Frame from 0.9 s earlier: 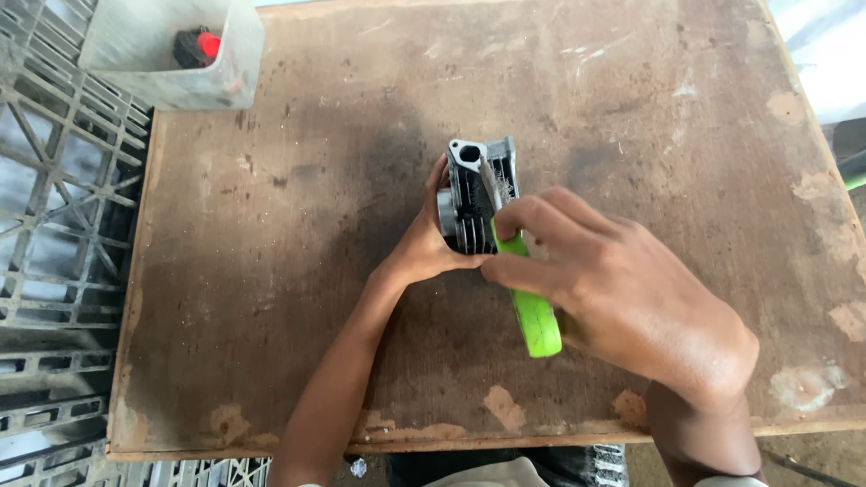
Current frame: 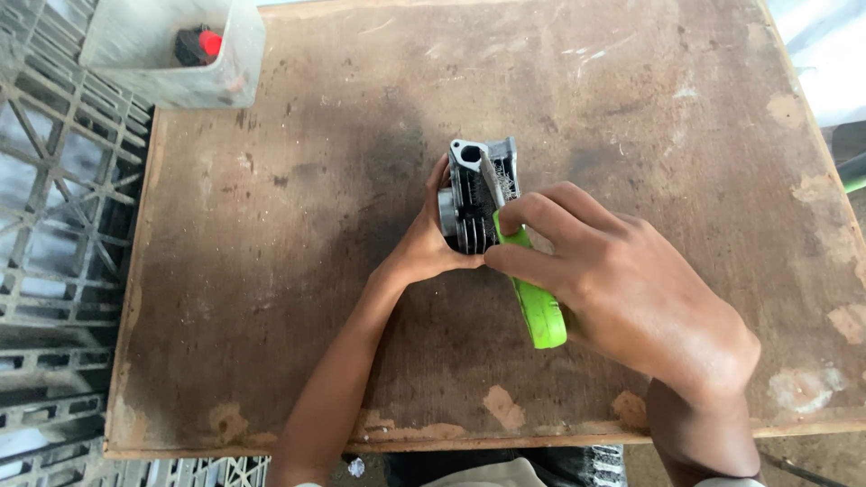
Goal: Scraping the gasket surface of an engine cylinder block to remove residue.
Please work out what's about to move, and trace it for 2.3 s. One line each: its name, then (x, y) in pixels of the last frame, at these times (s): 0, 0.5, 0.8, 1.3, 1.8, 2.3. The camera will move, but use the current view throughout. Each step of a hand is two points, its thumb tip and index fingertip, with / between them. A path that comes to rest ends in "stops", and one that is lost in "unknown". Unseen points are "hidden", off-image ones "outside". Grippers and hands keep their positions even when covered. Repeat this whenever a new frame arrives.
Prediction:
green-handled scissors: (518, 252) (516, 232) (515, 233) (532, 241) (540, 217) (545, 241)
right hand: (547, 281)/(492, 253) (555, 241)/(489, 245) (563, 238)/(487, 247) (576, 268)/(511, 269) (573, 260)/(518, 232) (582, 274)/(514, 252)

